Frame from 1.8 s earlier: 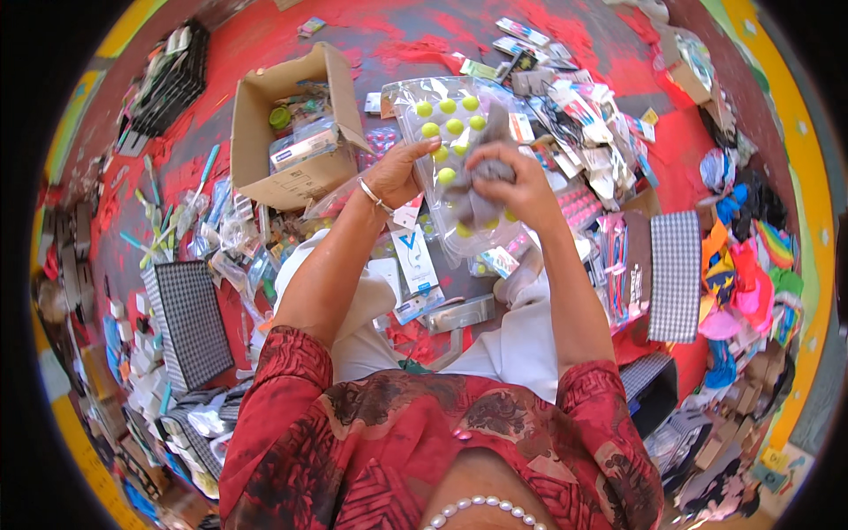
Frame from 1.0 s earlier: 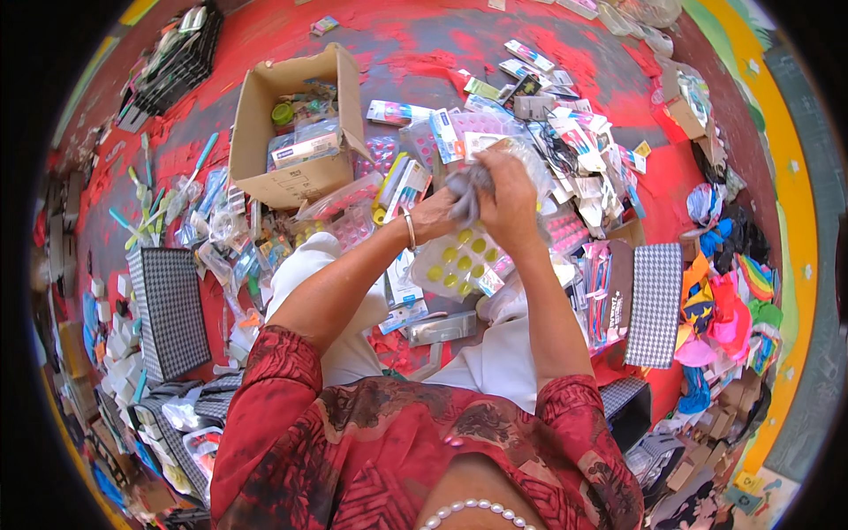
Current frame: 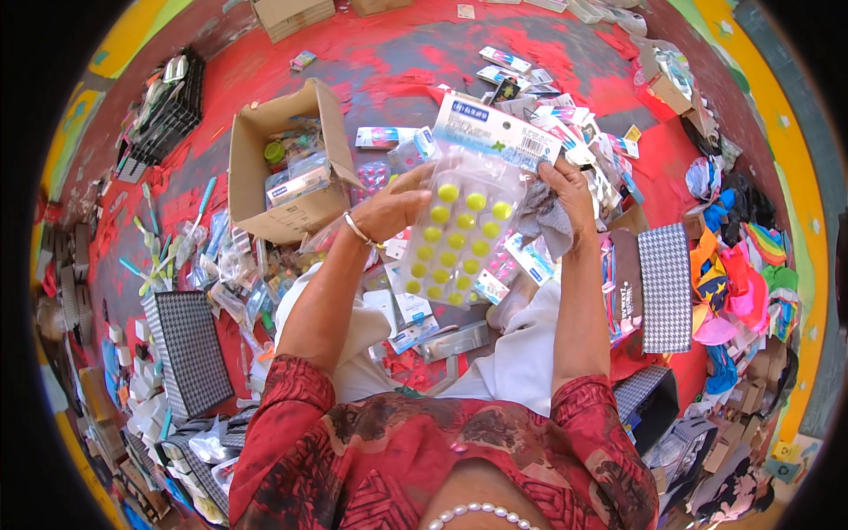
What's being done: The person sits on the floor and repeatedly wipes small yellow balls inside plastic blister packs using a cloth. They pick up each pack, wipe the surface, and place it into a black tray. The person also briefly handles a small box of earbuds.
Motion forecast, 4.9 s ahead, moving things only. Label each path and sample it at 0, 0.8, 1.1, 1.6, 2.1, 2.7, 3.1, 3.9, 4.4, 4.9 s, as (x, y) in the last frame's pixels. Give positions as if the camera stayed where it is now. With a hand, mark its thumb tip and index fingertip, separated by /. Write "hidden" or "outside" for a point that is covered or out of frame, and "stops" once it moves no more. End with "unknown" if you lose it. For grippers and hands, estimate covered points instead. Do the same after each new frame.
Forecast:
grey cloth: (545, 215) (436, 193) (475, 176) (461, 162) (504, 169) (525, 179) (515, 189) (459, 242) (405, 257) (447, 142)
clear pack of yellow balls: (464, 219) (439, 280) (450, 292) (455, 261) (461, 278) (455, 247) (448, 237) (427, 214) (438, 171) (453, 205)
left hand: (430, 186)/(456, 171) (427, 216)/(435, 197) (440, 210)/(450, 197) (449, 201)/(463, 184) (443, 193)/(455, 184) (421, 174)/(435, 165) (400, 164)/(410, 146) (399, 152)/(388, 124) (363, 144)/(402, 134) (364, 149)/(412, 143)
right hand: (541, 166)/(530, 157) (442, 190)/(449, 162) (490, 171)/(504, 147) (479, 116)/(494, 94) (495, 152)/(504, 131) (544, 126)/(553, 115) (518, 147)/(514, 147) (446, 214)/(443, 163) (403, 211)/(388, 172) (454, 140)/(442, 124)

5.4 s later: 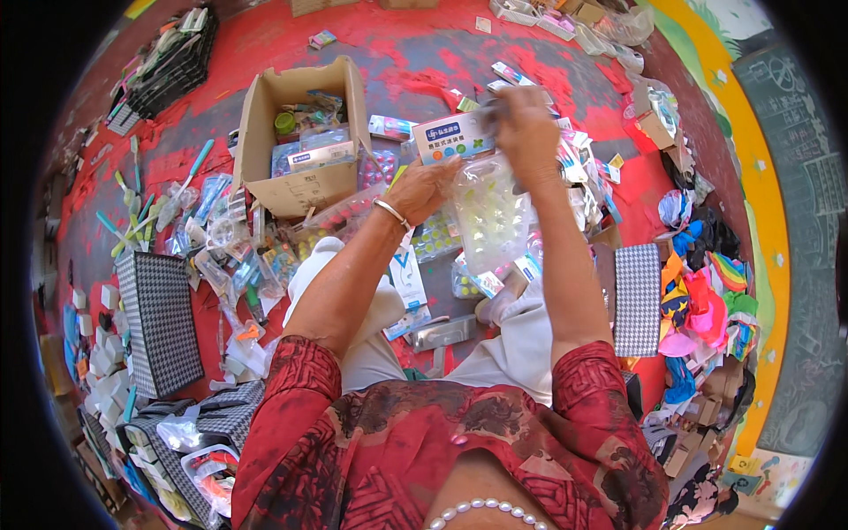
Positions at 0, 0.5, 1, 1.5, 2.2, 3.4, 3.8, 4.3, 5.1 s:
grey cloth: (496, 119) (426, 162) (539, 266) (530, 229) (521, 199) (510, 172) (558, 173) (506, 203) (609, 308)
clear pack of yellow balls: (488, 201) (494, 187) (484, 162) (461, 153) (449, 150) (477, 201) (462, 204) (388, 128) (663, 256)
left hand: (454, 152)/(469, 145) (408, 123)/(455, 129) (377, 115)/(419, 106) (407, 126)/(431, 125) (401, 125)/(432, 125) (450, 145)/(472, 155) (449, 142)/(474, 150) (365, 104)/(383, 103) (619, 191)/(600, 206)
right hand: (507, 116)/(503, 101) (427, 167)/(432, 152) (556, 215)/(544, 210) (531, 191)/(521, 186) (528, 201)/(533, 187) (523, 173)/(534, 156) (573, 163)/(570, 150) (529, 176)/(511, 173) (612, 272)/(625, 277)

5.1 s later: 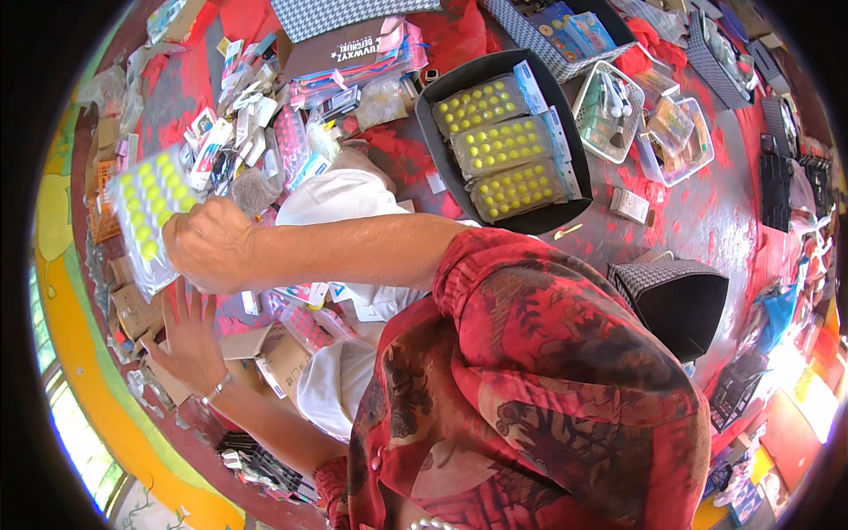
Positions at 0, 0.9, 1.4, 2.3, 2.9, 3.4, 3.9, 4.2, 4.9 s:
grey cloth: (252, 195) (560, 139) (539, 217) (548, 198) (551, 203) (553, 215) (538, 218) (538, 216) (482, 161)
clear pack of yellow balls: (154, 212) (488, 106) (521, 194) (514, 191) (510, 186) (519, 187) (518, 188) (514, 190) (522, 178)
left hand: (152, 337)/(173, 285) (430, 158)/(437, 125) (297, 170)/(317, 152) (243, 256)/(253, 232) (243, 258)/(252, 235) (247, 264)/(254, 243) (230, 277)/(238, 256) (230, 299)/(236, 278) (255, 360)/(255, 340)
right hand: (199, 273)/(198, 240) (554, 89)/(534, 94) (544, 199)/(537, 199) (565, 190)/(561, 189) (565, 189)/(556, 191) (563, 196)/(569, 202) (539, 201)/(530, 178) (540, 203)/(518, 180) (503, 158)/(474, 147)

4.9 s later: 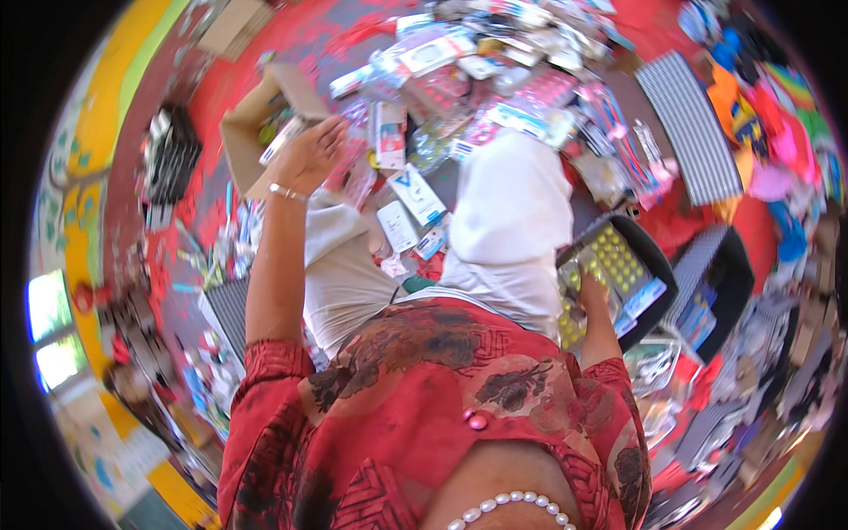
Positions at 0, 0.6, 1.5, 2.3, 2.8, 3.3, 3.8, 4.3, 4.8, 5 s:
grey cloth: (572, 278) (639, 74) (449, 147) (490, 202) (494, 201) (497, 190) (432, 173) (447, 119) (436, 28) (342, 101)
clear pack of yellow balls: hidden (472, 140) (472, 140) (472, 140) (474, 141) (450, 118) (336, 99) (298, 78) (321, 77) (321, 62)
clear pack of pink balls: (480, 132) (480, 132) (455, 110) (390, 176) stops
left hand: (318, 127)/(338, 118) (346, 84)/(358, 79) (326, 87)/(340, 82) (317, 89)/(333, 84) (324, 93)/(340, 90) (331, 84)/(347, 81) (328, 80)/(342, 76) (326, 80)/(356, 75) (335, 75)/(350, 71) (348, 77)/(369, 70)
right hand: (581, 295)/(582, 267) (634, 40)/(625, 48) (450, 131)/(443, 131) (500, 183)/(500, 191) (507, 184)/(499, 185) (506, 163)/(498, 172) (422, 138)/(415, 149) (410, 109)/(414, 111) outside/(427, 6) (366, 87)/(358, 66)

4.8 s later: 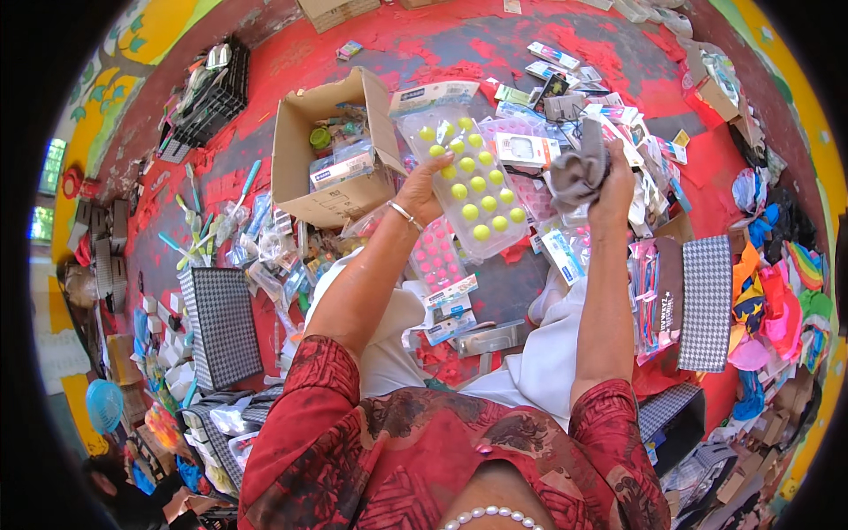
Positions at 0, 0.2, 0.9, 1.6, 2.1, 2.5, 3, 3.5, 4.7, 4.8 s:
grey cloth: (579, 172) (454, 195) (504, 159) (520, 133) hidden hidden hidden (509, 207) (486, 219) (474, 253)
clear pack of yellow balls: (466, 179) (482, 170) (472, 285) (458, 277) (458, 273) (460, 252) (472, 209) (458, 203) (440, 200) (431, 177)
left hand: (452, 152)/(463, 150) (463, 161)/(486, 165) (508, 212)/(509, 193) (499, 211)/(495, 196) (518, 228)/(518, 205) (501, 195)/(491, 184) (485, 155)/(483, 147) (477, 149)/(496, 149) (451, 155)/(485, 152) (438, 144)/(472, 141)
right hand: (603, 137)/(582, 141) (485, 195)/(490, 167) (512, 153)/(516, 142) (522, 158)/(534, 133) (528, 159)/(535, 138) (537, 154)/(539, 140) (537, 153)/(526, 162) (497, 177)/(498, 166) (472, 200)/(475, 195) (460, 241)/(464, 232)

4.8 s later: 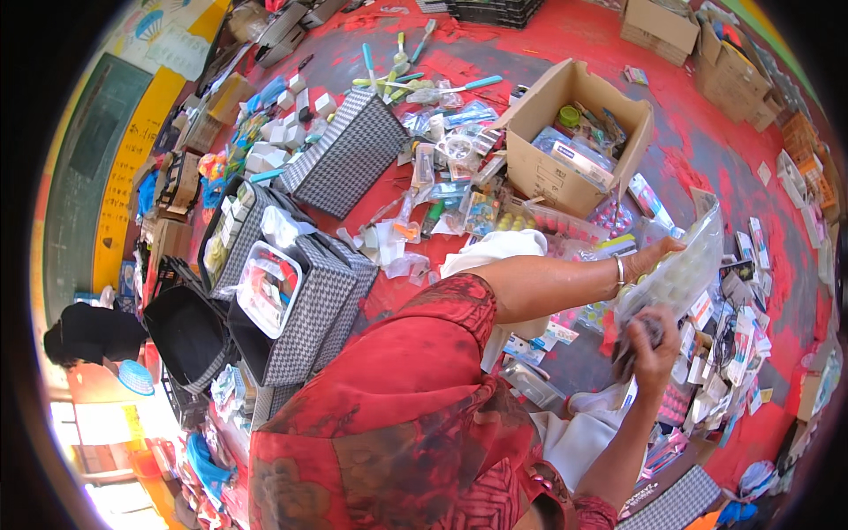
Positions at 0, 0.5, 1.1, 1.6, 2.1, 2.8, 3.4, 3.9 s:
grey cloth: (636, 342) (690, 341) (689, 368) (690, 371) (683, 363) (705, 349) (680, 367) (698, 357)
clear pack of yellow balls: (678, 272) (670, 278) (670, 315) (658, 329) (652, 318) (644, 330) (658, 323) (709, 320)
left hand: (682, 243)/(698, 265) (680, 241)/(696, 271) (641, 307)/(668, 316) (670, 303)/(675, 296) (671, 277)/(676, 275) (676, 288)/(673, 295) (690, 283)/(688, 291) (676, 335)/(697, 242)
right hand: (638, 325)/(644, 321) (695, 322)/(701, 324) (736, 342)/(716, 334) (715, 331)/(714, 324) (712, 320)/(703, 314) (723, 335)/(724, 340) (712, 338)/(714, 320) (728, 336)/(739, 329)

